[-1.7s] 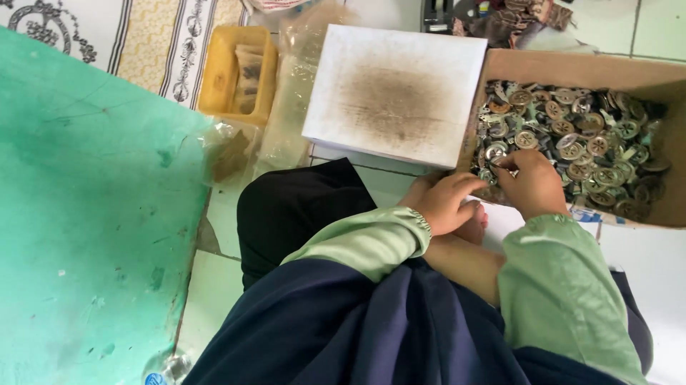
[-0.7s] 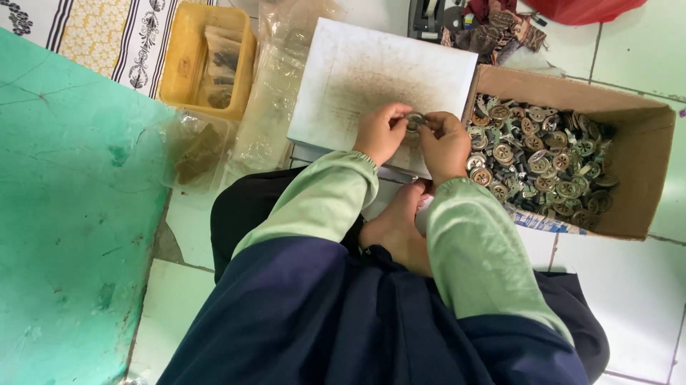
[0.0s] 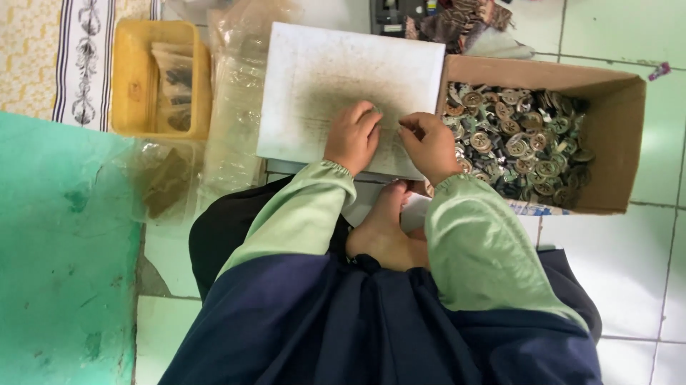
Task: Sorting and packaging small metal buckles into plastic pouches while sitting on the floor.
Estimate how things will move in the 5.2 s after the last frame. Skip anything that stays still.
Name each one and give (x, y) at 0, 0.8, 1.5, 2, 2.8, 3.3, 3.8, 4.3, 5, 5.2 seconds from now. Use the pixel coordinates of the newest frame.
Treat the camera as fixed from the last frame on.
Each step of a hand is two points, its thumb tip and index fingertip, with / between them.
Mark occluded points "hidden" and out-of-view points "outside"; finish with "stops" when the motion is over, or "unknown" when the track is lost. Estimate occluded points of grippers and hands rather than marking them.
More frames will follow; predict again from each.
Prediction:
round silver metal buckle: hidden hidden (482, 164) (477, 176) (461, 165) (365, 131) (371, 127) stops
left hand: (378, 124)/(380, 117) (449, 171)/(446, 173) (465, 178)/(472, 154) (471, 187)/(473, 179) (456, 186)/(459, 164) (351, 149)/(356, 132) (379, 153)/(383, 135) (471, 172)/(470, 168) (460, 168)/(455, 166) (471, 166)/(477, 155)
right hand: (402, 131)/(402, 123) (459, 160)/(464, 149) (499, 174)/(503, 168) (489, 188)/(495, 186) (473, 179)/(479, 167) (369, 138)/(370, 124) (385, 140)/(384, 129) (501, 161)/(502, 151) (477, 147)/(478, 145) (483, 152)/(481, 148)

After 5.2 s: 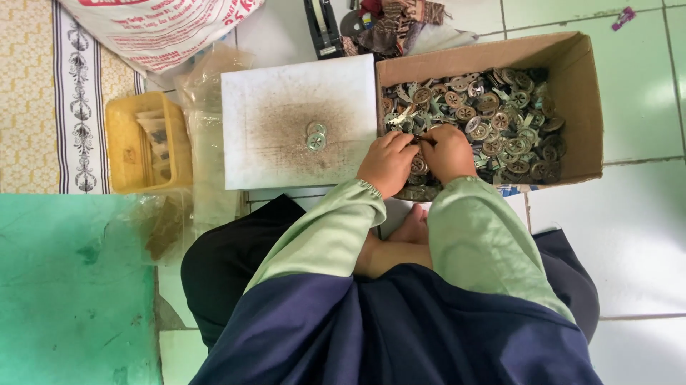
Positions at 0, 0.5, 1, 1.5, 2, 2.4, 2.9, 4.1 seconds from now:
round silver metal buckle: (418, 139) (336, 147) (322, 152) stops
left hand: (413, 157)/(418, 146) (302, 174)/(300, 156) (306, 174)/(309, 158) (389, 174)/(395, 166) (407, 169)/(404, 167) (406, 166)/(408, 159) (323, 183)/(325, 166) (413, 177)/(413, 174)
right hand: (426, 142)/(424, 138) (329, 151)/(326, 148) (312, 167)/(311, 161) (434, 165)/(429, 154) (417, 158)/(417, 152) (423, 157)/(423, 154) (341, 165)/(339, 158) (438, 165)/(434, 157)

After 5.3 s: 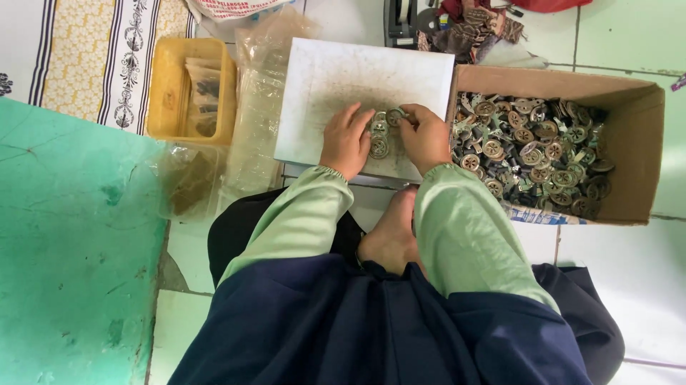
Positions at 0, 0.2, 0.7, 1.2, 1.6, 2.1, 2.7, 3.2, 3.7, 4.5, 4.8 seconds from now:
round copper-tinted metal buckle: hidden hidden hidden hidden hidden (478, 133) (409, 116) (417, 111) stops
round tarnished metal buckle: hidden hidden hidden hidden hidden hidden hidden hidden hidden (534, 152) (520, 151)
left hand: (366, 130)/(373, 109) (365, 131)/(377, 114) (398, 144)/(409, 124) (465, 181)/(468, 171) (464, 178)/(467, 168) (451, 157)/(472, 143) (392, 139)/(399, 123) (466, 161)/(474, 151) (472, 178)/(473, 172) (470, 174)/(469, 168) (491, 173)/(505, 161)
right hand: (402, 123)/(403, 110) (390, 117)/(390, 105) (416, 133)/(413, 121) (511, 162)/(510, 153) (478, 164)/(484, 153) (485, 140)/(489, 133) (416, 116)/(418, 107) (510, 156)/(509, 146) (487, 177)/(488, 166) (550, 150)/(553, 146) (537, 153)/(540, 151)

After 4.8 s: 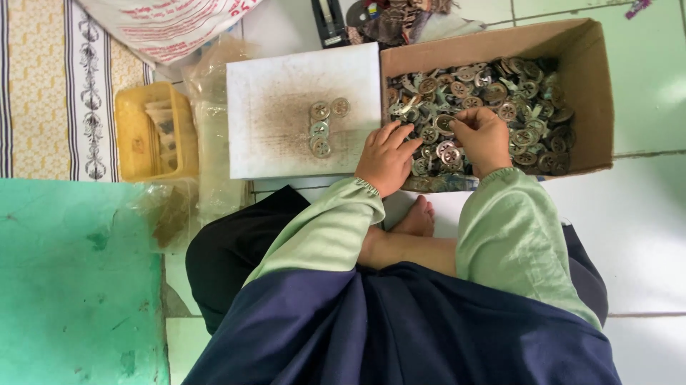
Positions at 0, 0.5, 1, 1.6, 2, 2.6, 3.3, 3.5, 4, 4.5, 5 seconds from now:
round tarnished metal buckle: (445, 124) (451, 132) (433, 144) (333, 126) (336, 127) (331, 122) stops
round silver metal buckle: hidden hidden hidden hidden hidden hidden hidden (440, 126) (323, 136) (332, 136) (335, 132)
left hand: (410, 153)/(421, 139) (377, 188)/(379, 180) (397, 184)/(402, 170) (331, 154)/(326, 136) (340, 153)/(334, 136) (420, 167)/(420, 147) (411, 166)/(417, 152) (393, 166)/(399, 149) (320, 166)/(316, 149) (339, 165)/(334, 148) (423, 167)/(424, 154)
right hand: (455, 123)/(459, 120) (459, 133)/(463, 124) (437, 147)/(441, 141) (337, 128)/(335, 118) (341, 130)/(340, 120) (482, 134)/(482, 118) (463, 132)/(462, 124) (443, 129)/(445, 121) (332, 140)/(330, 129) (341, 143)/(337, 130) (492, 142)/(488, 128)

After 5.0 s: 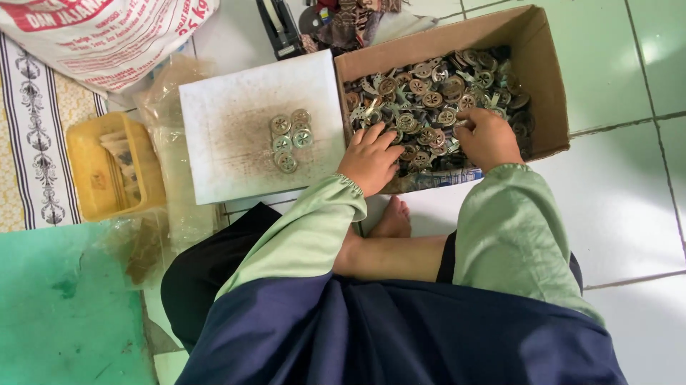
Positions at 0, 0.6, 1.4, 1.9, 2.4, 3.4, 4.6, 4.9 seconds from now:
left hand: (397, 164)/(397, 152) (400, 170)/(392, 163) (398, 173)/(399, 155) (398, 173)/(397, 159) (399, 174)/(396, 160) (398, 202)/(400, 177) (287, 151)/(286, 147) (289, 150)/(294, 146)
right hand: (464, 131)/(458, 118) (409, 153)/(408, 131) (443, 141)/(443, 127) (450, 136)/(443, 126) (437, 135)/(444, 127) (431, 143)/(433, 142) (316, 151)/(317, 136) (316, 157)/(318, 139)

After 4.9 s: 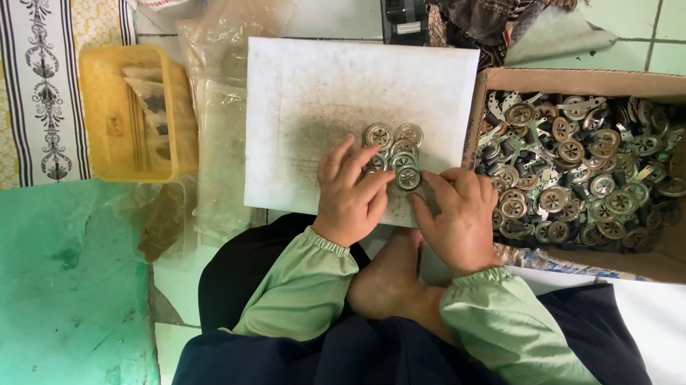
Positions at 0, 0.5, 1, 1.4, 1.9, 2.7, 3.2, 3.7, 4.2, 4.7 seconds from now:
round silver metal buckle: hidden hidden hidden hidden hidden hidden (522, 196) (400, 202) (395, 202) (395, 196)
left hand: (383, 180)/(392, 177) (392, 184)/(403, 181) (398, 183)/(415, 179) (476, 235)/(502, 234) (476, 237)/(488, 225) (486, 246)/(479, 221) (455, 262)/(455, 245) (388, 244)/(382, 220) (393, 242)/(390, 210) (330, 305)/(324, 272)
right hand: (412, 193)/(425, 175) (411, 204)/(414, 184) (413, 208)/(416, 184) (515, 170)/(514, 158) (474, 180)/(478, 172) (492, 158)/(506, 149) (511, 197)/(518, 189) (411, 205)/(415, 190) (409, 222)/(407, 213) (379, 264)/(372, 256)

